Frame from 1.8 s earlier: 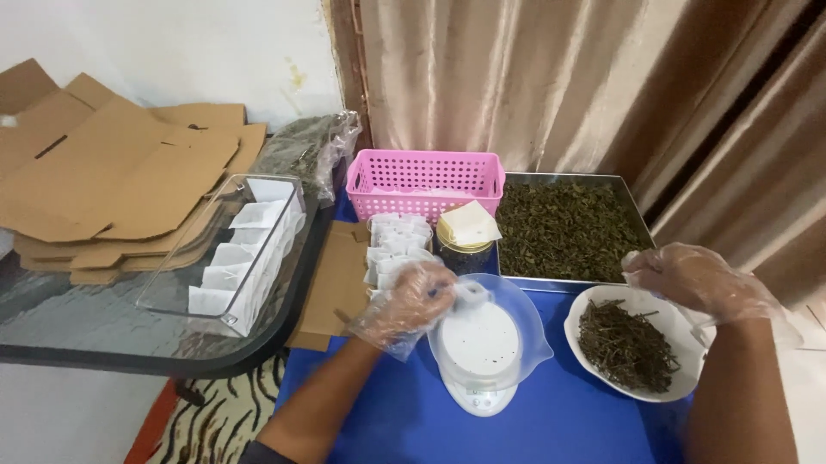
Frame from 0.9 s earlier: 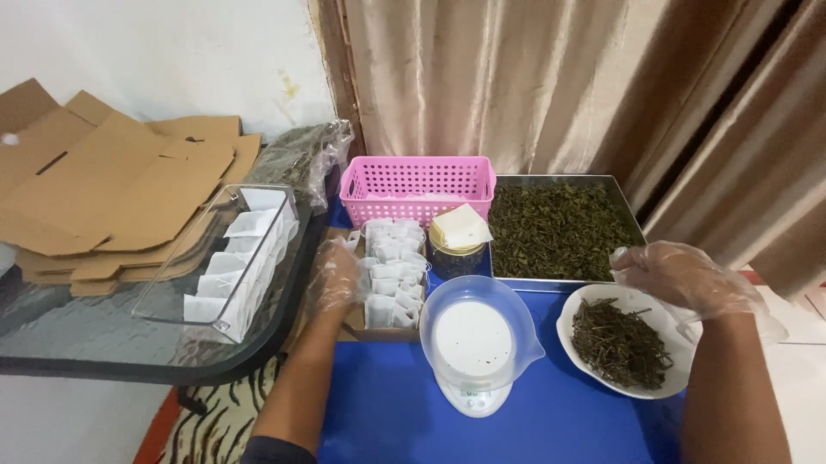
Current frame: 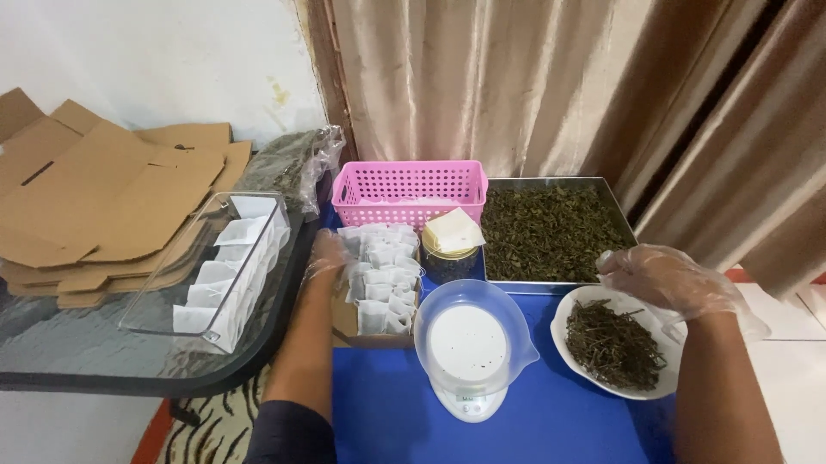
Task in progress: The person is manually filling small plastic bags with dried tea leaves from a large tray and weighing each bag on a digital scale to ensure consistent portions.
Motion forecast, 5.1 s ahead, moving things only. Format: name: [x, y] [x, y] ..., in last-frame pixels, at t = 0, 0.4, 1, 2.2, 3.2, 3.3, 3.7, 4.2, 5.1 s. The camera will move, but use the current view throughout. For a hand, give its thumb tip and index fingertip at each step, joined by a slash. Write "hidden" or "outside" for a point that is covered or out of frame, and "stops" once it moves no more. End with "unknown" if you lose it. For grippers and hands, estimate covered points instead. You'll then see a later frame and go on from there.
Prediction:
white tea bag pouch: [456, 229] [456, 229] [456, 229] [456, 229] [440, 232] [443, 233] [451, 280] [457, 286] [460, 301]
left hand: [335, 237]/[335, 238] [339, 267]/[321, 261] [353, 286]/[349, 285] [345, 274]/[333, 257] [450, 286]/[453, 282] [447, 286]/[452, 284] [435, 262]/[444, 281] [445, 285]/[445, 281] [448, 294]/[449, 287]
right hand: [608, 279]/[606, 287] [605, 280]/[603, 286] [605, 282]/[600, 289] [572, 252]/[579, 263] [446, 231]/[449, 237] [449, 220]/[449, 226] [479, 267]/[474, 265] [483, 288]/[474, 284] [481, 293]/[472, 283]

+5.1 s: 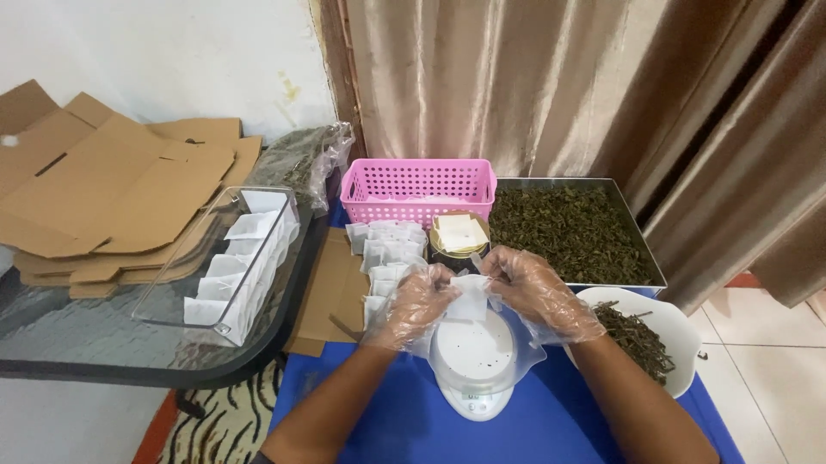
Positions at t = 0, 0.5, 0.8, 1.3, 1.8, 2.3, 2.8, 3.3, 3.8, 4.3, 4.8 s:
white tea bag pouch: [467, 298] [468, 304] [468, 308] [466, 310] [467, 310] [468, 308] [466, 308] [469, 311] stops
left hand: [455, 291]/[456, 284] [467, 290]/[469, 286] [463, 293]/[461, 289] [465, 292]/[469, 292] [468, 288]/[471, 290] [466, 291]/[470, 286] [457, 292]/[460, 288] [458, 305]/[459, 306] stops
right hand: [489, 291]/[480, 280] [480, 298]/[469, 284] [480, 303]/[467, 289] [485, 303]/[476, 299] [485, 327]/[475, 325] [488, 327]/[473, 321] [475, 327]/[460, 315] [532, 282]/[511, 263] [577, 259]/[590, 261] [549, 244]/[543, 229] [549, 273]/[538, 252]

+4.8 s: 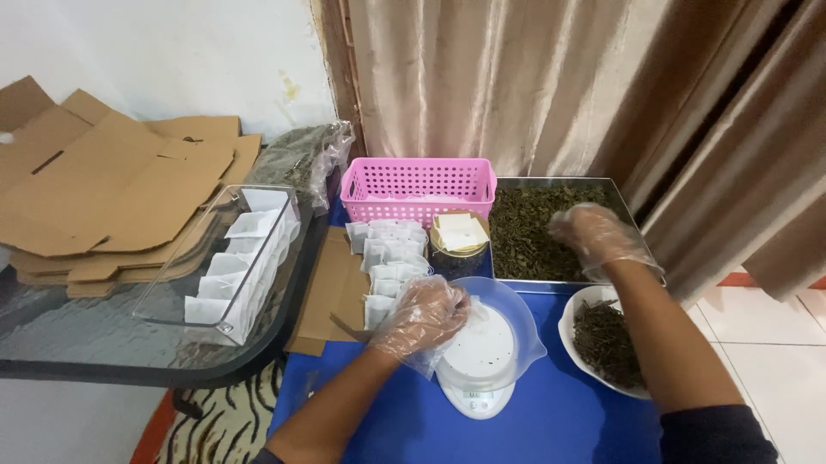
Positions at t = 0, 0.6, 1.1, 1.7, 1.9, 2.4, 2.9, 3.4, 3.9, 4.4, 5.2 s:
right hand: [550, 272]/[539, 251] [553, 225]/[550, 223] [516, 230]/[520, 232] [510, 218]/[522, 236] [525, 238]/[523, 236] [492, 234]/[501, 221] [557, 227]/[556, 230] [632, 292]/[634, 294] [585, 257]/[583, 265] [621, 265]/[627, 285] [582, 258]/[586, 235]

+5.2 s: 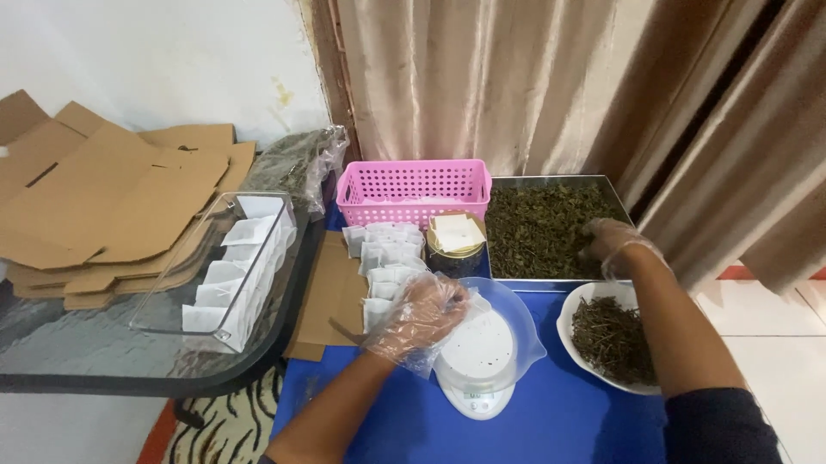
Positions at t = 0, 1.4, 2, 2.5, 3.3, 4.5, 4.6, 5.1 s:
pinch of dried tea leaves: hidden [537, 234] [484, 350] [474, 355] [469, 357] [473, 365] stops
right hand: [578, 255]/[582, 232] [544, 234]/[543, 236] [506, 313]/[498, 313] [495, 313]/[492, 311] [493, 288]/[496, 286] [490, 332]/[493, 348] [486, 316]/[482, 320] [536, 311]/[508, 301]

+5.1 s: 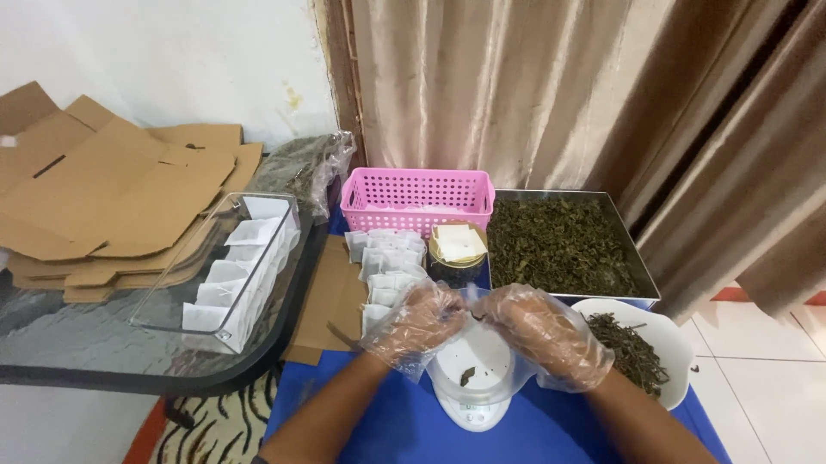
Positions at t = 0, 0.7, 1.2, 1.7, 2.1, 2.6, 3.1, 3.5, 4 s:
right hand: [535, 323]/[506, 311] [485, 314]/[482, 341] [496, 320]/[490, 308] [483, 318]/[484, 317] [482, 336]/[480, 333] [503, 323]/[485, 333] [549, 284]/[544, 286] [580, 272]/[573, 269] [537, 265]/[534, 262]

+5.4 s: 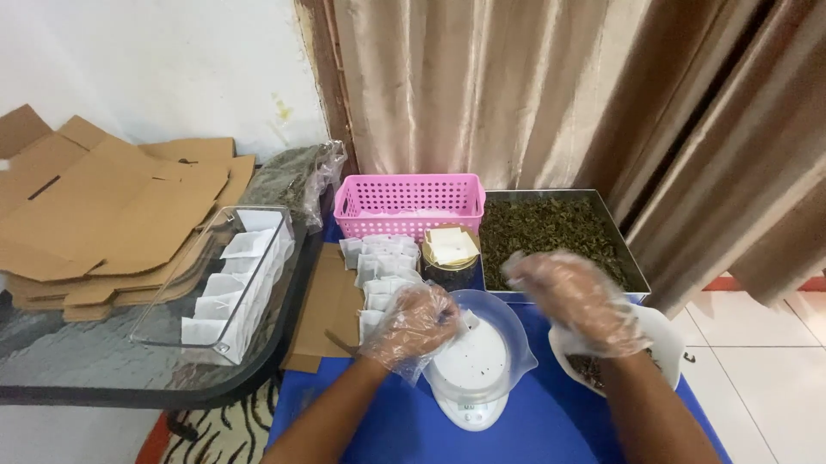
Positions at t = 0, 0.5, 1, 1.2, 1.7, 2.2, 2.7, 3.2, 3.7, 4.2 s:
pinch of dried tea leaves: hidden hidden hidden [571, 238] [488, 309] [481, 324] [477, 342] stops
right hand: [543, 264]/[533, 260] [568, 234]/[564, 231] [569, 251]/[562, 243] [569, 243]/[566, 232] [492, 316]/[474, 307] [486, 319]/[473, 312] [468, 329]/[458, 321] [473, 321]/[467, 319] [461, 317]/[458, 316] [452, 329]/[448, 328]

